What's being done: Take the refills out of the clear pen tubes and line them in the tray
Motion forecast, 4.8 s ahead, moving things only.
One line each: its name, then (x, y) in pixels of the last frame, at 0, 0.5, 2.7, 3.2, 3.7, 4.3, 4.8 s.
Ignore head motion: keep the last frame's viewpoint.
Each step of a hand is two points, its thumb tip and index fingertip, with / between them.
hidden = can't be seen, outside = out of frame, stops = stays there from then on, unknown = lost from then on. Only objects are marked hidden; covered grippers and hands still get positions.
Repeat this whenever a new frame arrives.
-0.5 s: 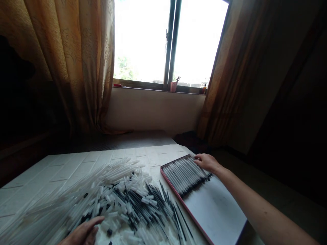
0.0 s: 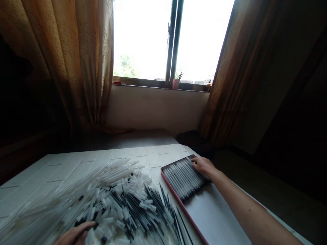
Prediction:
pile of clear pen tubes, caps and black refills: (112, 203) (112, 203) (97, 224) (92, 225) (88, 229) (87, 215) (87, 206)
right hand: (191, 164)/(191, 161) (190, 167)/(192, 164) outside/(135, 208) (132, 244)/(131, 214) (121, 213)/(122, 194) (91, 165)/(93, 159) (100, 158)/(102, 153)

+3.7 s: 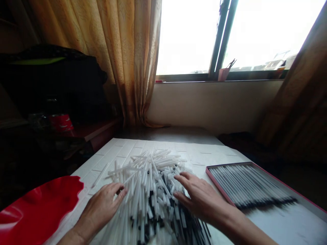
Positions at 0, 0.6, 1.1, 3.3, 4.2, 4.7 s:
red scalloped plastic bowl: (39, 208) (39, 208) (39, 208) (98, 164) (92, 166) (92, 166)
pile of clear pen tubes, caps and black refills: (152, 194) (146, 185) (145, 179) (140, 180) (140, 180) (146, 216)
left hand: (123, 188)/(124, 187) (128, 169)/(124, 163) (133, 172)/(131, 165) (94, 178)/(107, 174) (96, 198)/(103, 181) outside
right hand: (176, 192)/(173, 177) (142, 149)/(143, 144) (147, 144)/(148, 141) (152, 160)/(151, 157) (153, 156)/(152, 156) (184, 207)/(172, 197)

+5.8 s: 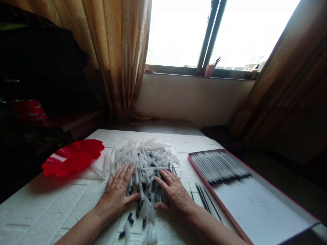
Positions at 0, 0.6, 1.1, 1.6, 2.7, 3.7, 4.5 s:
clear pen tube: (155, 168) (155, 168) (155, 168) hidden (170, 167) stops
left hand: (136, 190)/(134, 168) (136, 205)/(139, 178) (138, 200)/(144, 180) unknown
right hand: (156, 211)/(154, 179) (165, 204)/(161, 178) (173, 182)/(163, 168) (164, 171)/(160, 169) (181, 160)/(180, 166) stops

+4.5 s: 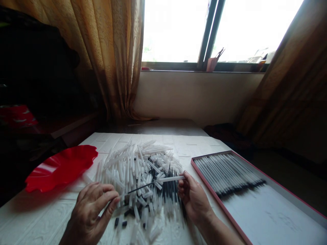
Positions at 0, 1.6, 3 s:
clear pen tube: (172, 178) (107, 207) hidden
left hand: (114, 199)/(117, 198) (107, 191)/(115, 196) (114, 194)/(123, 177)
right hand: (183, 171)/(182, 177) (142, 224)/(141, 239) (158, 217)/(150, 224)

